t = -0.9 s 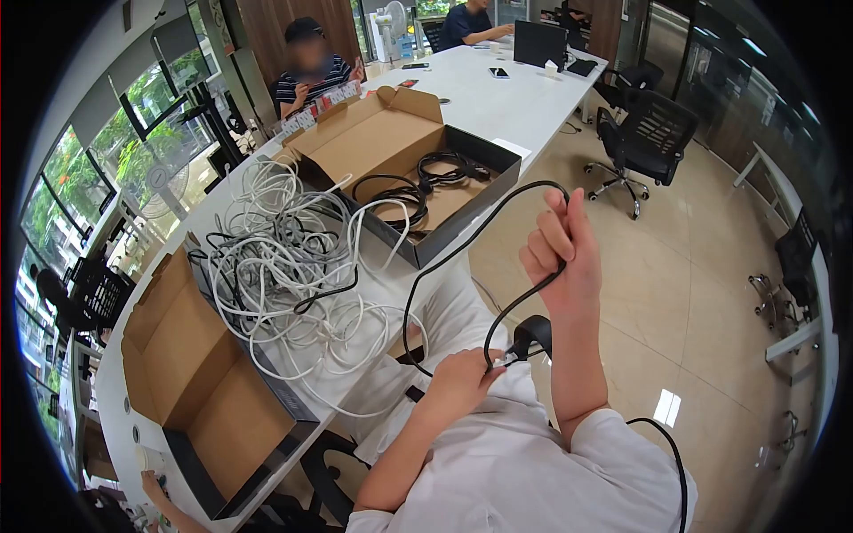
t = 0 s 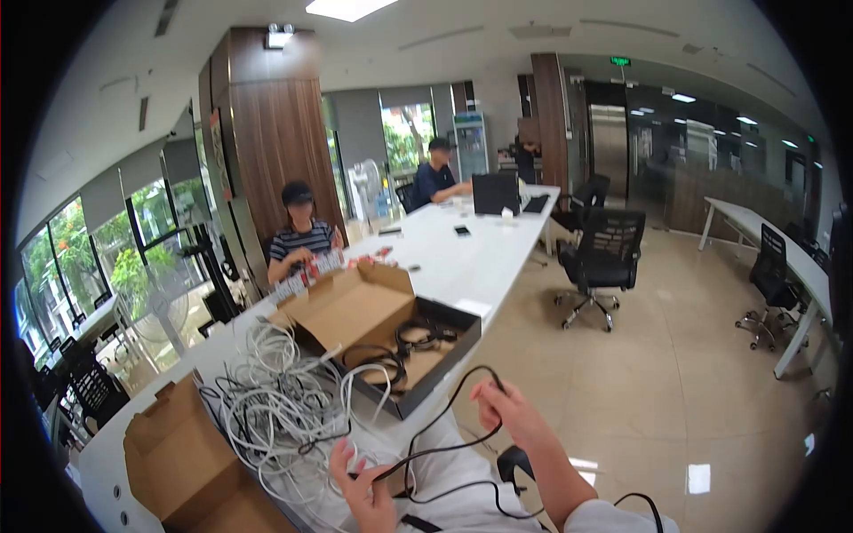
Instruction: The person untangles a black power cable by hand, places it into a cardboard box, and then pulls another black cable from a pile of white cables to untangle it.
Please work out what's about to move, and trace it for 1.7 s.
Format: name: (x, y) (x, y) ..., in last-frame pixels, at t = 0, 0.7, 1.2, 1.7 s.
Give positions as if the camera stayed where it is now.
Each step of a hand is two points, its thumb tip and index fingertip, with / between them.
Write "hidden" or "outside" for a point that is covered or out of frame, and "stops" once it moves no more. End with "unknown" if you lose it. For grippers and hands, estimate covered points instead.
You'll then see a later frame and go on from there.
black power cable: (446, 449) (414, 473) (410, 475) (398, 487)
left hand: (382, 472)/(370, 457) (326, 493)/(315, 478) (351, 481)/(346, 463) (327, 513)/(316, 491)
right hand: (485, 386)/(473, 401) (420, 436)/(415, 420) (431, 425)/(411, 427) (446, 425)/(457, 409)

